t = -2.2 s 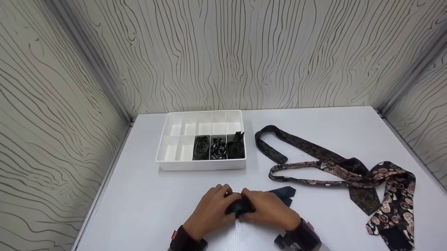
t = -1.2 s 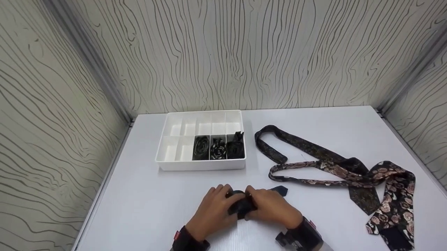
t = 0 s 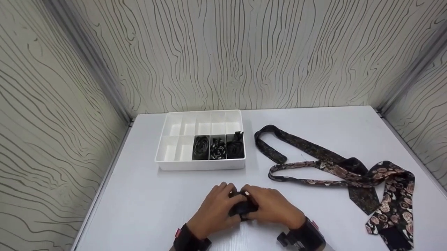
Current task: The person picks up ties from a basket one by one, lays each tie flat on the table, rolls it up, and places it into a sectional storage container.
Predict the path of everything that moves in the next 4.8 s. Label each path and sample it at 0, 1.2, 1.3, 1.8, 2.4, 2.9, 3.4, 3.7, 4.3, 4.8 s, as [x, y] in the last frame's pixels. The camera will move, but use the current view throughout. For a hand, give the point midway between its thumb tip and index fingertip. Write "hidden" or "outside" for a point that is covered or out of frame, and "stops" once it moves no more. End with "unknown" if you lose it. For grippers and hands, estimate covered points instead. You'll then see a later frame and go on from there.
dark navy tie: [243, 206] [234, 194] [233, 193] [235, 195] [220, 177] [204, 134] [202, 118] stops
left hand: [249, 213] [241, 195] [240, 196] [241, 199] [228, 181] [211, 140] [207, 122] [205, 124] [208, 125] [208, 127]
right hand: [250, 212] [246, 199] [246, 197] [244, 202] [251, 166] [249, 161] stops

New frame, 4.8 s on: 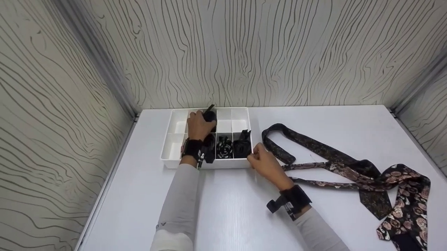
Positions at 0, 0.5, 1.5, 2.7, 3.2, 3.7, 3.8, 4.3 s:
pink floral black tie: [375, 183] [375, 183] [358, 188] [286, 197] [279, 195] [272, 205] [272, 205] [274, 197]
left hand: [215, 124] [211, 133] [252, 170] [182, 187] [174, 187] [167, 185] stops
right hand: [256, 162] [256, 162] [275, 186] [320, 204] [346, 206] [356, 219] [356, 214] [360, 208]

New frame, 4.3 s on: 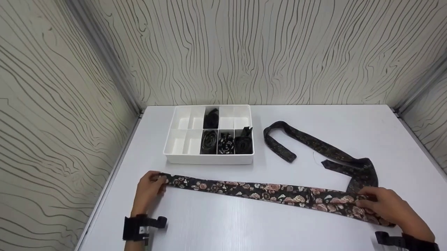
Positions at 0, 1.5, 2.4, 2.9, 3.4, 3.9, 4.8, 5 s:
pink floral black tie: [274, 193] [275, 189] [276, 189] [290, 187] [283, 189] stops
left hand: [169, 181] [177, 182] [181, 185] [195, 186] [191, 193] [194, 194] [201, 193] [201, 194]
right hand: [360, 205] [297, 198] [295, 198] [266, 200] [232, 201] [205, 200] [207, 196] [208, 196]

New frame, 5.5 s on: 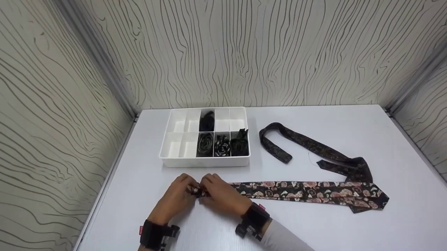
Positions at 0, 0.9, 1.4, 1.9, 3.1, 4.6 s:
left hand: [200, 196] [207, 200] [212, 200] [218, 202] [223, 203] [231, 204]
right hand: [205, 199] [209, 200] [214, 199] [218, 201] [228, 204] [232, 203]

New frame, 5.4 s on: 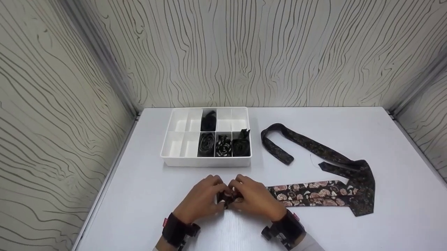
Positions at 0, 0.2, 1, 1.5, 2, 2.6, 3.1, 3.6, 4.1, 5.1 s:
pink floral black tie: [285, 195] [284, 194] [280, 194] [279, 194] [279, 193] [239, 199] [238, 201] [243, 203] stops
left hand: [234, 205] [235, 206] [239, 207] [238, 208] [241, 205] [244, 207] [247, 209] [249, 210] stops
right hand: [235, 204] [236, 204] [238, 206] [238, 205] [241, 205] [244, 207] [245, 208] [248, 208] stops

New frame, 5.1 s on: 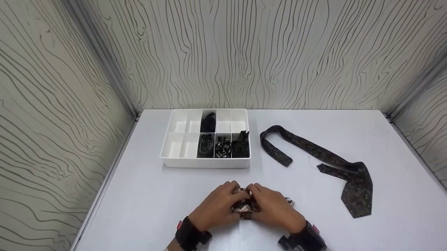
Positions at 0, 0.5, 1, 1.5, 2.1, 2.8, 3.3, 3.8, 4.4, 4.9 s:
pink floral black tie: [244, 204] [244, 205] [248, 208] [250, 209] [248, 209] [241, 193] [244, 190] [234, 172] [225, 126] [224, 114]
left hand: [251, 212] [253, 212] [256, 215] [256, 216] [252, 202] [250, 194] [251, 196] [242, 178] [230, 131] [229, 120]
right hand: [249, 209] [249, 209] [254, 210] [255, 213] [257, 212] [253, 198] [251, 200] [257, 173] [254, 159] [254, 159]

